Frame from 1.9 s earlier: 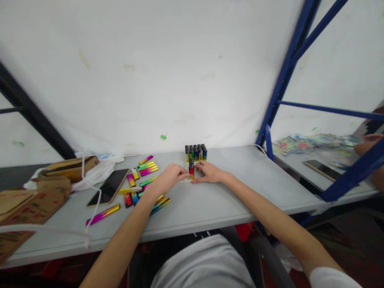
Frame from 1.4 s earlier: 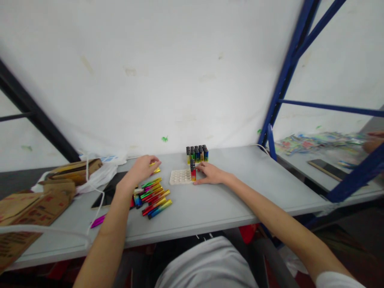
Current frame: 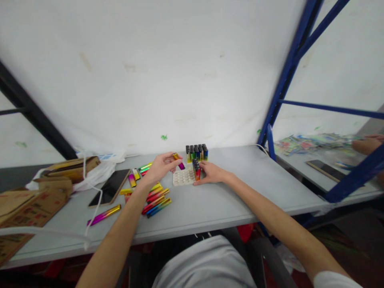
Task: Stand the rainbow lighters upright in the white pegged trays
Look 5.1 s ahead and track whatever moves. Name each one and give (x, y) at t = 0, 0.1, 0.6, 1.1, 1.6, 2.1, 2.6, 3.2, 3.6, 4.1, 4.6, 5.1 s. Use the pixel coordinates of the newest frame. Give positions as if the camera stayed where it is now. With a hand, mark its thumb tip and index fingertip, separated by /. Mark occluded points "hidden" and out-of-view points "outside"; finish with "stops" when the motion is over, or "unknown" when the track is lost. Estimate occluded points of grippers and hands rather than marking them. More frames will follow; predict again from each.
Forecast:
magenta and gold lighter: (179, 162) (179, 163) (180, 160) (177, 161) (170, 161) (179, 161) (187, 166) (185, 166) (187, 167) (188, 166) (191, 163) (191, 163)
left hand: (184, 160)/(182, 159) (184, 158)/(181, 162) (185, 157)/(179, 161) (183, 153)/(184, 156) (173, 154)/(170, 166) (185, 158)/(184, 162) (190, 168)/(191, 167) (188, 167)/(189, 166) (188, 168)/(189, 167) (189, 167)/(189, 168) (172, 164)/(173, 159) (155, 167)/(152, 161)

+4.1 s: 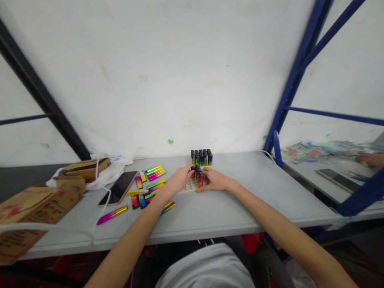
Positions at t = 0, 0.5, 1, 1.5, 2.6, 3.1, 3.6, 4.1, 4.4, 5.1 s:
magenta and gold lighter: (113, 214) (113, 214) (113, 214) (112, 215) (182, 165) (181, 163) (182, 168) (189, 168) (193, 168) (197, 170)
white pegged tray: (190, 186) (191, 179) (191, 178) (191, 179) stops
left hand: (194, 172)/(194, 172) (177, 168)/(179, 162) (162, 170)/(158, 164) (106, 219)/(109, 214) (185, 157)/(183, 168) (186, 161)/(181, 170) (190, 166)/(185, 173) unknown

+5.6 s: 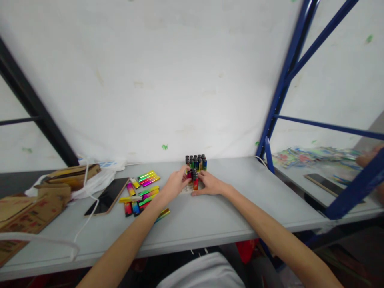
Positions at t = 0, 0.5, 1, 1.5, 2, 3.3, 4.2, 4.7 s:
green and gold lighter: (146, 175) (146, 174) (147, 172) (157, 167) (173, 176) (189, 179) stops
left hand: (192, 178)/(192, 172) (151, 170)/(149, 167) (149, 173)/(145, 173) (164, 161)/(162, 165) (178, 167)/(174, 181) (192, 179)/(193, 175) (161, 172)/(159, 170) (155, 181)/(153, 181)
right hand: (193, 197)/(194, 181) (213, 173)/(209, 171) (211, 175)/(204, 171) (205, 171)/(203, 169) (202, 174)/(200, 173) (194, 196)/(195, 181) stops

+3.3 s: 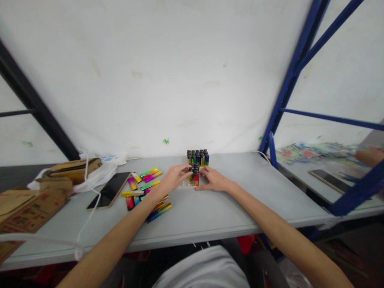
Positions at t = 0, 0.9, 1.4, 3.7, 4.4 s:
magenta and gold lighter: (152, 177) (152, 177) (152, 173) hidden (180, 174)
left hand: (193, 173)/(194, 170) (162, 167)/(159, 164) (156, 176)/(154, 175) unknown

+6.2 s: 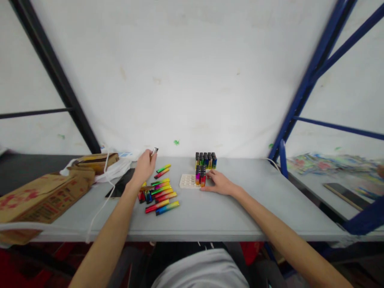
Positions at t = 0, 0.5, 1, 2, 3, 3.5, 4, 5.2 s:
silver and gold lighter: (154, 153) (180, 164) (187, 164) (196, 175) (198, 179) stops
red and gold lighter: (162, 173) (162, 173) (162, 173) (162, 173) (162, 173) (162, 173) (164, 171) (181, 165)
left hand: (157, 156)/(156, 157) (183, 158)/(182, 166) (191, 164)/(183, 172) (199, 172)/(199, 173) (201, 179)/(199, 178) (200, 182)/(196, 175) (164, 176)/(164, 173) (185, 162)/(181, 165)

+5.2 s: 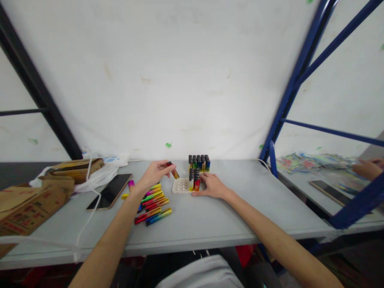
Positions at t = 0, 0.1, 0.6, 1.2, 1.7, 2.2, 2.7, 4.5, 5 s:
red and gold lighter: (173, 170) (170, 170) (169, 167) (173, 170) (179, 171) (185, 175) (185, 177) (192, 182) (188, 180)
left hand: (177, 166)/(173, 170) (178, 166)/(174, 169) (178, 163)/(170, 173) (182, 168)/(173, 177) (184, 170)/(179, 173) (189, 175)/(190, 174) (188, 176)/(189, 175) (187, 184)/(190, 181) (157, 173)/(157, 168)

